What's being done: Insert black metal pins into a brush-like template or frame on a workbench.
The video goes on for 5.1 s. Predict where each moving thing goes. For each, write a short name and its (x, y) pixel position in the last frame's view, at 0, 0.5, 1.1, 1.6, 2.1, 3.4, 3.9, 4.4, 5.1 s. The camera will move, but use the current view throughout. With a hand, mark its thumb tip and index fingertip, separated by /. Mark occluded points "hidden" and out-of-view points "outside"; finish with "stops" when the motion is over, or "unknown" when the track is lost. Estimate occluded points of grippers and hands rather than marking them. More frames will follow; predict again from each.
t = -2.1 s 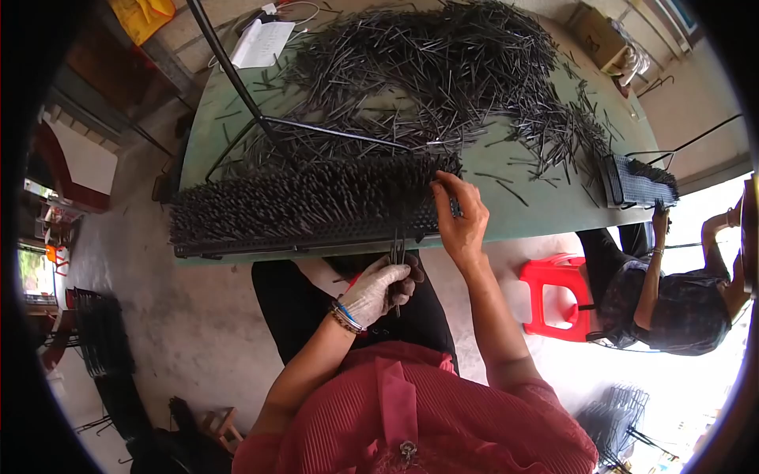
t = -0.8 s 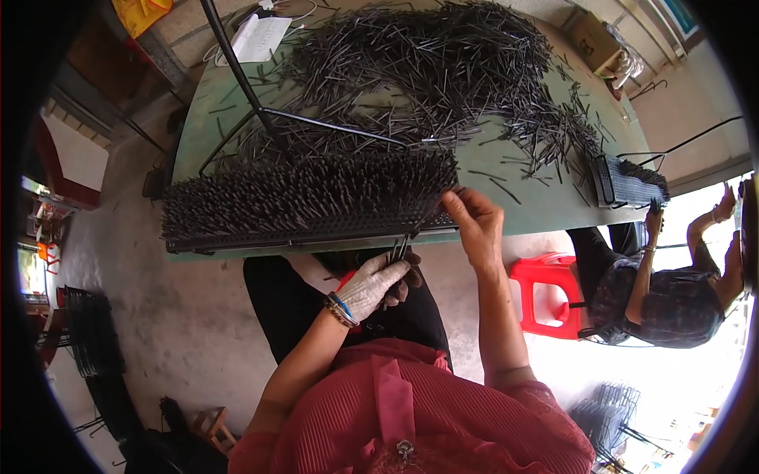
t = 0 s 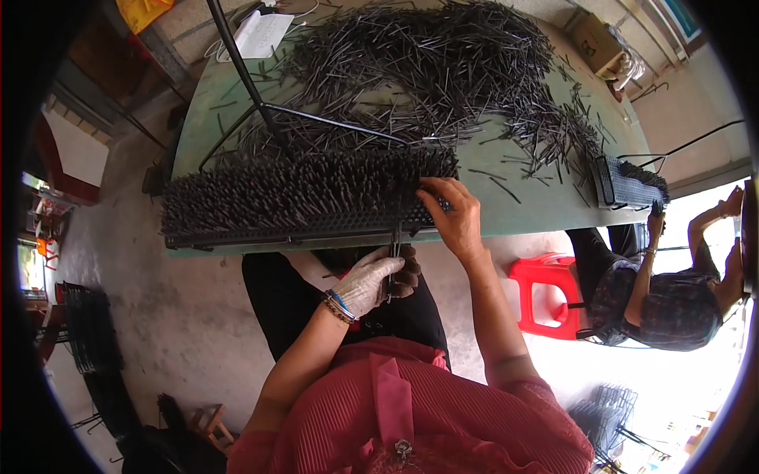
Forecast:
small bunch of black metal pins: (394, 250) (399, 247) (404, 247) (403, 248) (405, 248) (414, 241) (435, 258) (451, 179) (448, 180)
left hand: (399, 260)/(412, 255) (402, 258)/(415, 257) (410, 259)/(424, 259) (406, 260)/(420, 257) (409, 260)/(421, 258) (416, 257)/(426, 266) (423, 274)/(426, 264) (365, 276)/(371, 270) (255, 290)/(257, 282)
right hand: (424, 194)/(426, 183) (421, 197)/(419, 184) (442, 207)/(439, 201) (438, 183)/(440, 171) (430, 190)/(429, 175) (420, 244)/(416, 239) (452, 245)/(446, 241) (454, 179)/(456, 171) (450, 183)/(458, 167)

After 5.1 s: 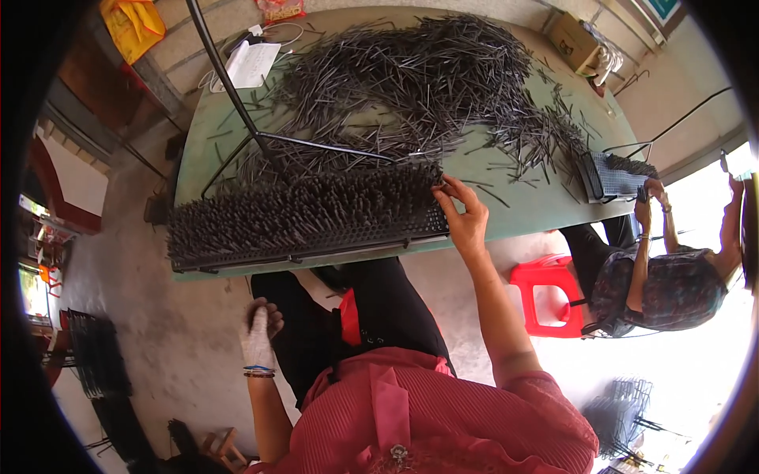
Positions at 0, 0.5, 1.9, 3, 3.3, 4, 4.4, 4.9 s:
left hand: (260, 308)/(262, 301) (203, 300)/(198, 292) (181, 267)/(173, 267) (445, 85)/(451, 95) (404, 102)/(409, 107) (419, 154)/(399, 125) (410, 148)/(400, 126) (393, 125)/(383, 120)
right hand: (438, 194)/(443, 178) (435, 204)/(434, 188) (432, 136)/(457, 111) (434, 118)/(441, 97) (424, 132)/(433, 97) (438, 146)/(445, 126) (491, 175)/(493, 171) (484, 172)/(487, 169)

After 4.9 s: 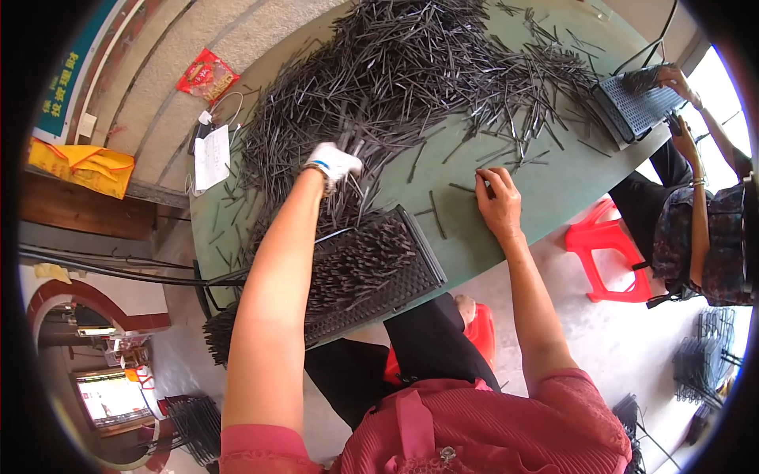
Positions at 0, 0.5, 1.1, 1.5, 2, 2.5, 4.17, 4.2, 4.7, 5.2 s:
large handful of black metal pins: (356, 152) (365, 112) (366, 103) (411, 100) (486, 181) (464, 136) (478, 144) (473, 144) (395, 310) (373, 354)
left hand: (358, 167)/(350, 163) (390, 121)/(370, 107) (384, 102)/(375, 101) (432, 98)/(428, 102) (503, 178)/(501, 181) (481, 130)/(473, 129) (477, 123)/(473, 119) (475, 120)/(474, 116) (420, 328)/(426, 307) (397, 369)/(399, 361)
right hand: (478, 178)/(480, 173) (485, 183)/(487, 178) (466, 197)/(473, 186) (490, 181)/(500, 170) (514, 168)/(506, 153) (525, 171)/(520, 159) (504, 169)/(507, 164) (503, 169)/(507, 165) (491, 179)/(492, 173) (386, 345)/(393, 337)

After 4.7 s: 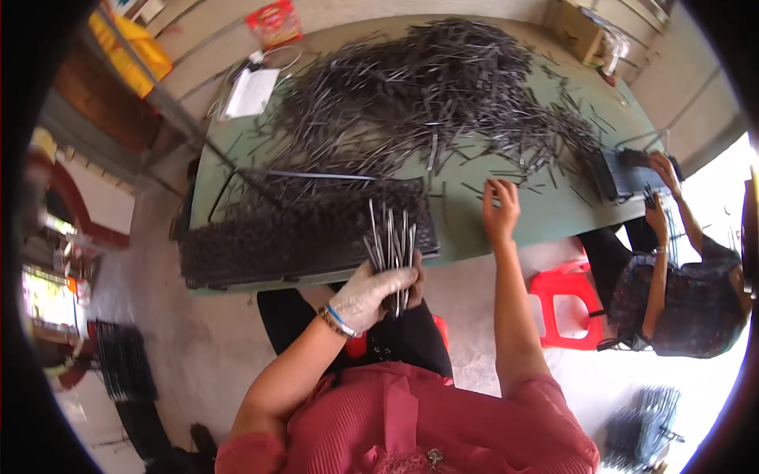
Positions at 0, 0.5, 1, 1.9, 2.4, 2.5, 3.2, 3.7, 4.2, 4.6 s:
large handful of black metal pins: (393, 255) (348, 306) (317, 313) (310, 316) (302, 318) (303, 317) (301, 312) (309, 310) stops
left hand: (413, 274)/(419, 261) (370, 324)/(372, 319) (334, 327)/(336, 318) (324, 331)/(325, 317) (316, 330)/(321, 322) (316, 328)/(323, 321) (316, 321)/(321, 309) (323, 319)/(329, 308) (322, 314)/(329, 309) (325, 321)/(329, 314)
right hand: (489, 186)/(491, 180) (364, 299)/(370, 296) (315, 246)/(314, 231) (299, 257)/(290, 246) (305, 258)/(292, 246) (303, 259)/(290, 247) (315, 289)/(318, 281) (324, 288)/(326, 282) (323, 242)/(322, 234) (311, 242)/(307, 234)

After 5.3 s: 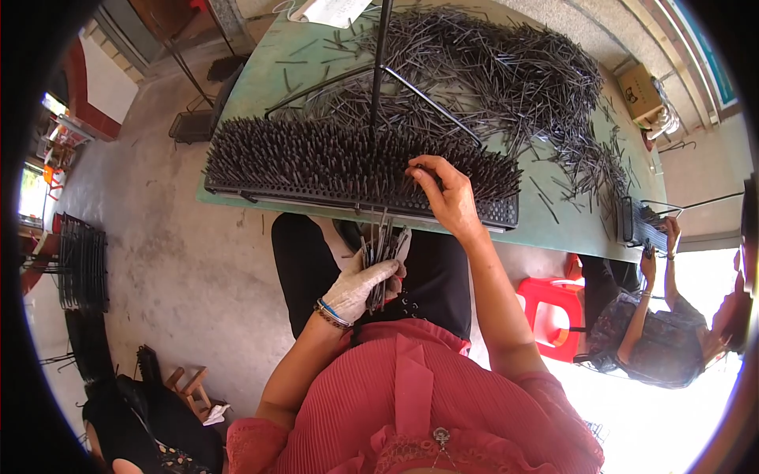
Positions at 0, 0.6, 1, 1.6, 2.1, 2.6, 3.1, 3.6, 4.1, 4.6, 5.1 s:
large handful of black metal pins: (381, 255) (387, 257) (385, 259) (402, 261) (404, 250) (393, 254) (390, 253) (392, 254) (393, 255) (398, 253) (406, 251)
left hand: (393, 263)/(392, 255) (399, 267)/(398, 255) (398, 268)/(397, 259) (417, 282)/(418, 267) (415, 261)/(418, 256) (406, 265)/(411, 260) (403, 265)/(407, 252) (406, 269)/(408, 253) (406, 269)/(410, 255) (412, 261)/(417, 252) (419, 257)/(422, 249)
right hand: (416, 173)/(412, 161) (406, 188)/(406, 174) (404, 185)/(405, 174) (409, 220)/(403, 221) (451, 173)/(442, 174) (436, 175)/(439, 167) (424, 187)/(428, 180) (422, 191)/(426, 186) (424, 188)/(430, 179) (420, 222)/(422, 220) (451, 181)/(457, 166)

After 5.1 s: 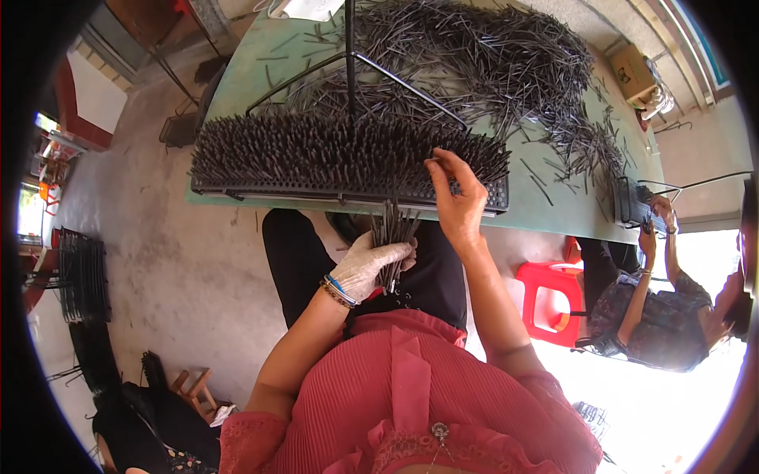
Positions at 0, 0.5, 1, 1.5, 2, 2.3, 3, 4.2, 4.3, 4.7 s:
large handful of black metal pins: (393, 239) (383, 241) (386, 240) (387, 244) (388, 246) (389, 246) (381, 251) (367, 248) stops
left hand: (406, 246)/(410, 237) (399, 246)/(403, 237) (400, 241)/(404, 232) (403, 245)/(408, 238) (403, 249)/(408, 241) (404, 252)/(407, 240) (396, 266)/(401, 254) (381, 253)/(382, 243) (384, 255)/(385, 244) (377, 248)/(381, 242)
right hand: (435, 166)/(440, 150) (414, 182)/(416, 169) (407, 212)/(404, 216) (433, 166)/(438, 153) (424, 177)/(428, 158) (423, 182)/(426, 166) (429, 179)/(422, 176) (371, 178)/(369, 165) (376, 170)/(375, 159) (369, 175)/(369, 165)

